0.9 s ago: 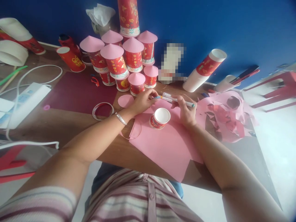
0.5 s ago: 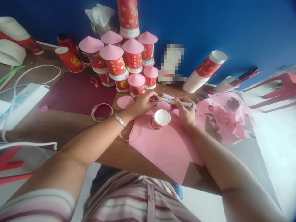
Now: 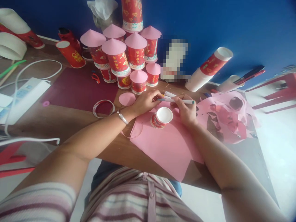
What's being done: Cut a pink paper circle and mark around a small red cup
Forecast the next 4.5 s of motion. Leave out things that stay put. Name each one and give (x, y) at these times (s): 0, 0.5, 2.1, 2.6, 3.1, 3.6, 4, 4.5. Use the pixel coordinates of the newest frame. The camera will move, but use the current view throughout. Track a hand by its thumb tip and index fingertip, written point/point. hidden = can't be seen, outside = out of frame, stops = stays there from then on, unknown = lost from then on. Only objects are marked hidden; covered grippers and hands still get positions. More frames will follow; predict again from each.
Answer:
small red paper cup: (162, 118) (162, 118) (155, 101) (156, 101) (157, 100) stops
white craft knife with green end: (177, 101) (179, 99) (190, 102) (179, 120) (168, 121) (174, 116) (182, 116) (181, 116)
left hand: (162, 101)/(162, 99) (163, 101)/(162, 100) (160, 90)/(162, 95) (161, 92)/(159, 94) (161, 97)/(163, 92) unknown
right hand: (173, 96)/(173, 102) (178, 93)/(178, 100) (183, 95)/(185, 99) (166, 113)/(167, 114) (162, 115)/(156, 116) (165, 114)/(162, 105) (170, 108)/(170, 108) (170, 107)/(172, 110)

